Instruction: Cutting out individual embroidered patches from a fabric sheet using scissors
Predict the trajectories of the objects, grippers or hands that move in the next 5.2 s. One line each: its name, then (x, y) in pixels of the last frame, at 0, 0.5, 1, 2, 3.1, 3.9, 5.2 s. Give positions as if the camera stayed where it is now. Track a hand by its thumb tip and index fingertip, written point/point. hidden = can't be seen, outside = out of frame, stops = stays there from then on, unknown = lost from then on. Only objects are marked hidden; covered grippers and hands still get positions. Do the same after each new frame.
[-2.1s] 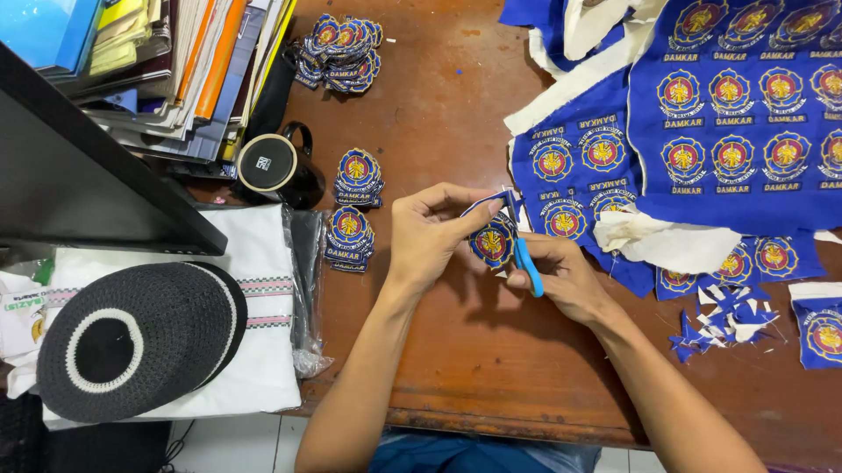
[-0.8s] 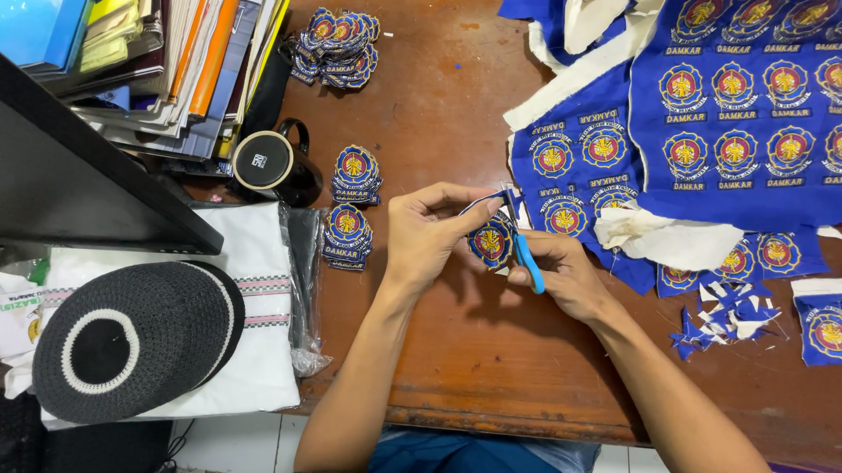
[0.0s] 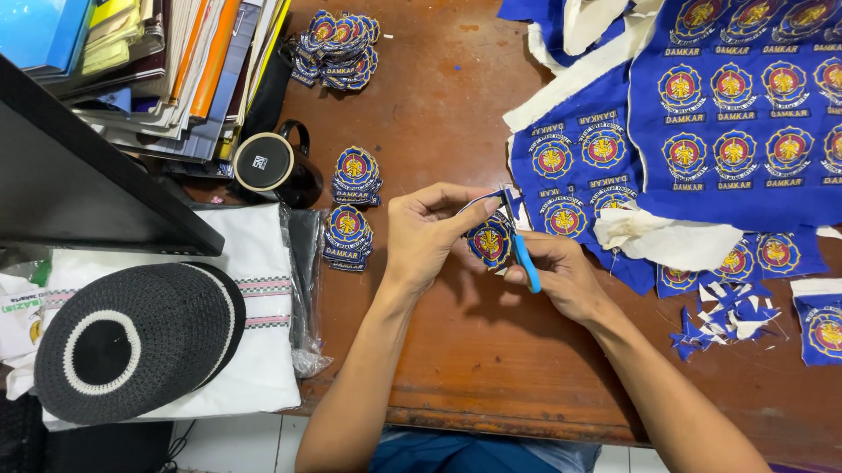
blue-handled scissors: (518, 246) (520, 246) (523, 248) (521, 246) (523, 247) (529, 232) (540, 230)
embroidered DAMKAR patch: (489, 235) (492, 235) (496, 238) (497, 240) (497, 244) (478, 231) (465, 216)
left hand: (496, 204)/(488, 192) (502, 202)/(493, 195) (504, 205)/(495, 197) (503, 209)/(495, 199) (506, 217)/(500, 207) (500, 206)/(493, 190) (502, 210)/(489, 183)
right hand: (496, 270)/(511, 278) (500, 270)/(512, 280) (502, 272)/(510, 280) (504, 272)/(505, 274) (498, 269)/(511, 279) (507, 255)/(515, 270) (512, 257)/(520, 253)

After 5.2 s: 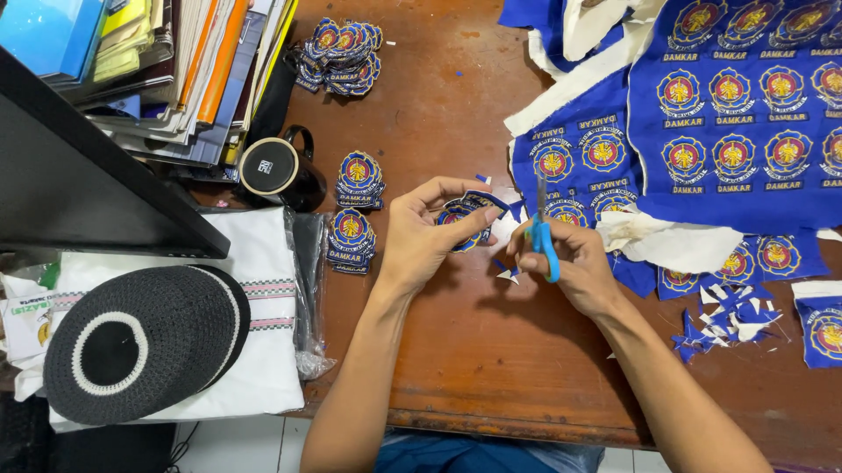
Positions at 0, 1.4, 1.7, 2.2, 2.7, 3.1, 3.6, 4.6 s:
blue-handled scissors: (541, 233) (554, 223) (515, 252) stops
embroidered DAMKAR patch: (467, 218) (471, 201) (460, 196) (467, 201) stops
left hand: (504, 213)/(490, 186) (506, 207)/(485, 177) (491, 198)/(470, 169) (494, 203)/(474, 179) (495, 205)/(475, 180) (495, 206)/(477, 183) (495, 204)/(477, 183) (503, 206)/(482, 181)
right hand: (514, 259)/(521, 255) (516, 246)/(527, 244) (496, 290)/(503, 277) stops

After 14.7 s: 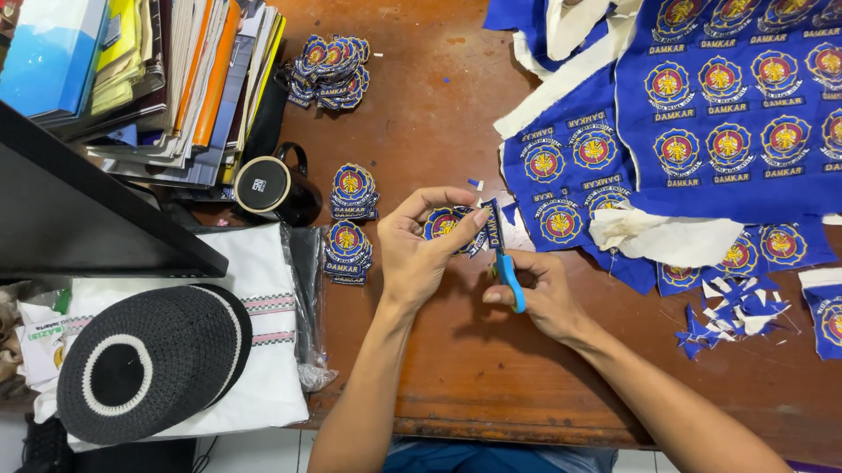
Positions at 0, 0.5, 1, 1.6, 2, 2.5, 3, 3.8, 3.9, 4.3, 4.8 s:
left hand: (486, 216)/(466, 196) (488, 217)/(470, 196) (490, 217)/(471, 194) (490, 218)/(474, 197) (487, 211)/(473, 192) (488, 213)/(472, 194) (489, 218)/(473, 197) (493, 222)/(479, 202) stops

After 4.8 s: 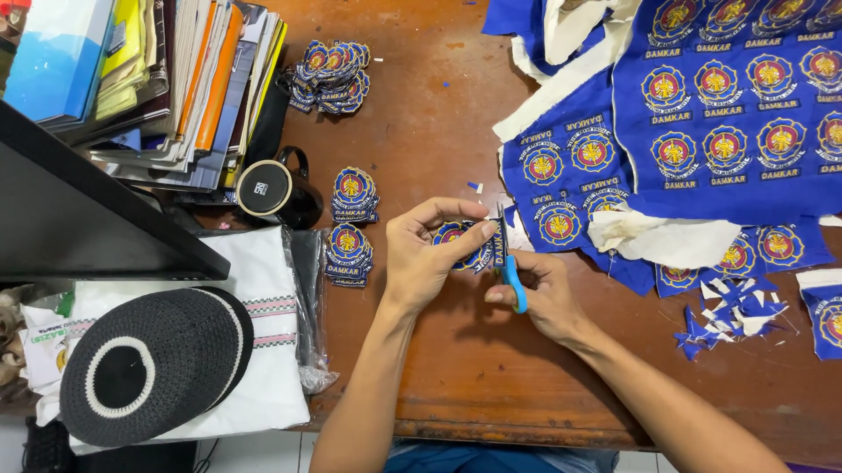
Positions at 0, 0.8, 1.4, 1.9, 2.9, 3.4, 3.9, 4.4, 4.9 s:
blue-handled scissors: (508, 261) (516, 256) (506, 257) (564, 237) (593, 236) (543, 240) (508, 257) stops
embroidered DAMKAR patch: (464, 244) (463, 243) (457, 237) (476, 252) (515, 231) (466, 210) (461, 213) (466, 219) (467, 223)
left hand: (495, 226)/(481, 206) (493, 226)/(479, 206) (485, 218)/(471, 196) (507, 247)/(500, 213) (513, 230)/(519, 232) (495, 218)/(479, 210) (502, 217)/(484, 219) (506, 219)/(489, 223) (505, 221)/(489, 233)
right hand: (475, 287)/(490, 283) (486, 283)/(498, 281) (482, 292)/(487, 283) (518, 249)/(531, 249) (541, 228)/(564, 234) (500, 264)/(507, 260) (479, 288)/(485, 280) (488, 288)/(494, 282) (486, 288)/(496, 282)

